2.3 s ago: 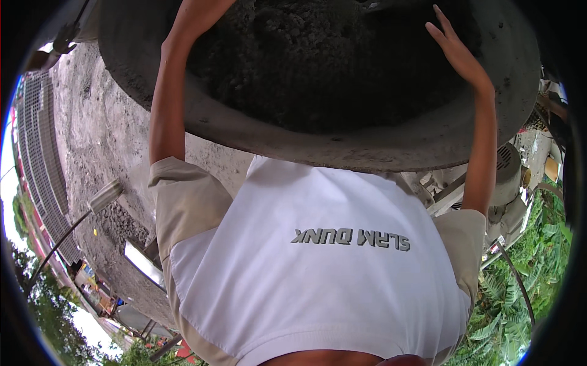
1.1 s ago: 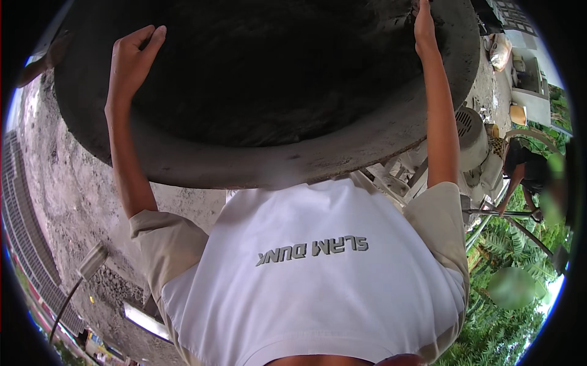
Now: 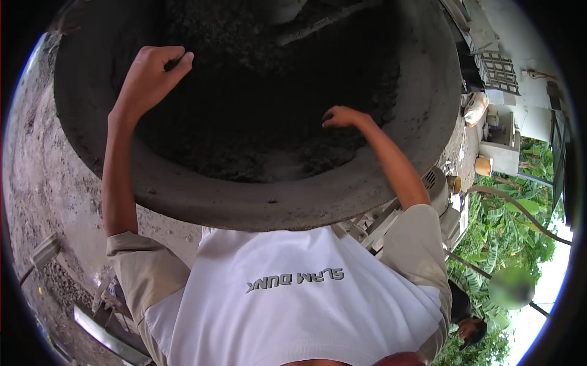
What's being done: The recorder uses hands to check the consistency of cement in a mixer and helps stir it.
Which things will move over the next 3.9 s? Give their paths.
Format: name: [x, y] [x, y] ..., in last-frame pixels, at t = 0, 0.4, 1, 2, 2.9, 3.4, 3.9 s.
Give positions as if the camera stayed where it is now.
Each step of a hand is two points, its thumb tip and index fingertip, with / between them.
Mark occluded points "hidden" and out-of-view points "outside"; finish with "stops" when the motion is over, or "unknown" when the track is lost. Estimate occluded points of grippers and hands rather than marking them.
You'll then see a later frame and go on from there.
small gray cement lump: hidden hidden [323, 112] [415, 111] [416, 112] [417, 113] [432, 111]
left hand: [190, 52]/[171, 65] [212, 53]/[197, 68] [225, 57]/[206, 65] [237, 74]/[212, 84] [232, 76]/[224, 73] [231, 73]/[223, 70] [238, 76]/[223, 82]
right hand: [324, 127]/[325, 118] [303, 136]/[315, 123] [316, 117]/[323, 111] [414, 101]/[413, 90] [411, 107]/[410, 94] [412, 106]/[412, 95] [432, 101]/[431, 93]

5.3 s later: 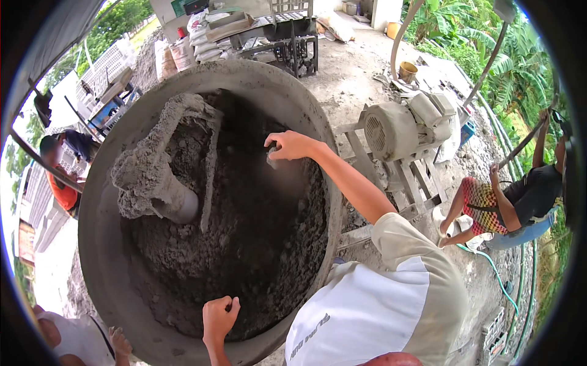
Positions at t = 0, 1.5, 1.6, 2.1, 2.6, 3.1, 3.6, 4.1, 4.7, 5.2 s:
left hand: [235, 301]/[228, 310] [239, 308]/[228, 317] [240, 311]/[230, 321] [238, 314]/[227, 321] [238, 310]/[229, 317] [205, 311]/[204, 317] outside outside outside outside
right hand: [273, 158]/[270, 145] [555, 194]/[547, 179] [536, 199]/[529, 194] [359, 251]/[360, 252] [399, 192]/[400, 191] [348, 170]/[334, 169] [358, 173]/[345, 173] [343, 137]/[343, 131] [365, 129]/[365, 125] [355, 124]/[358, 118]

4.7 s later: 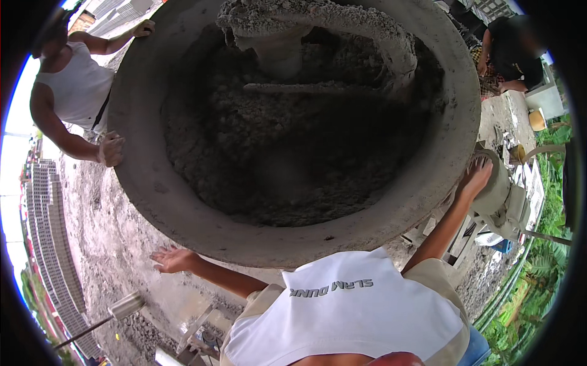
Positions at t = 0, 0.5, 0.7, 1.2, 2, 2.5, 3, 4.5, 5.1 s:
left hand: [154, 267]/[152, 254] [134, 267]/[126, 252] [105, 219]/[123, 195] [204, 146]/[207, 160] [232, 156]/[221, 163] [231, 154]/[214, 163] [229, 151]/[217, 159] stops
right hand: [490, 165]/[489, 161] [494, 156]/[494, 152] [505, 135]/[510, 128] [424, 137]/[421, 137] [431, 128]/[426, 129] stops

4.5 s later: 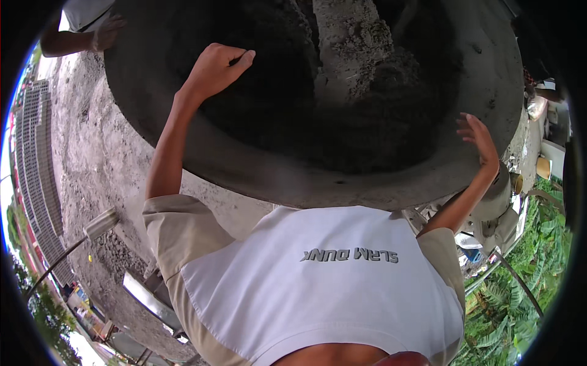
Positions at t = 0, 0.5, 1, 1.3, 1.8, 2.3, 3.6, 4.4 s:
left hand: [252, 53]/[234, 66] [251, 52]/[231, 65] [257, 52]/[237, 66] [254, 55]/[237, 67] [251, 53]/[230, 67] [250, 47]/[229, 61] [257, 60]/[244, 68] [242, 38]/[226, 56]

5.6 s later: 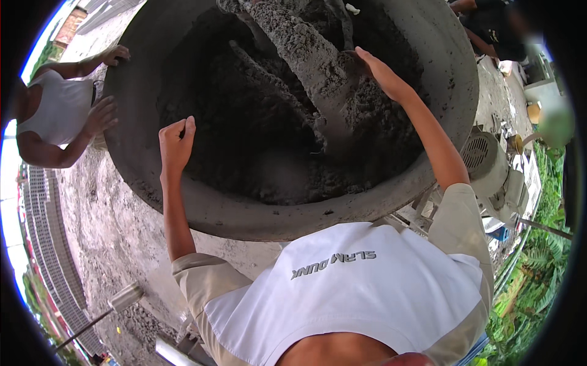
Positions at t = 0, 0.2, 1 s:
right hand: [361, 51]/[357, 48] [384, 40]/[380, 37] [408, 39]/[406, 35]

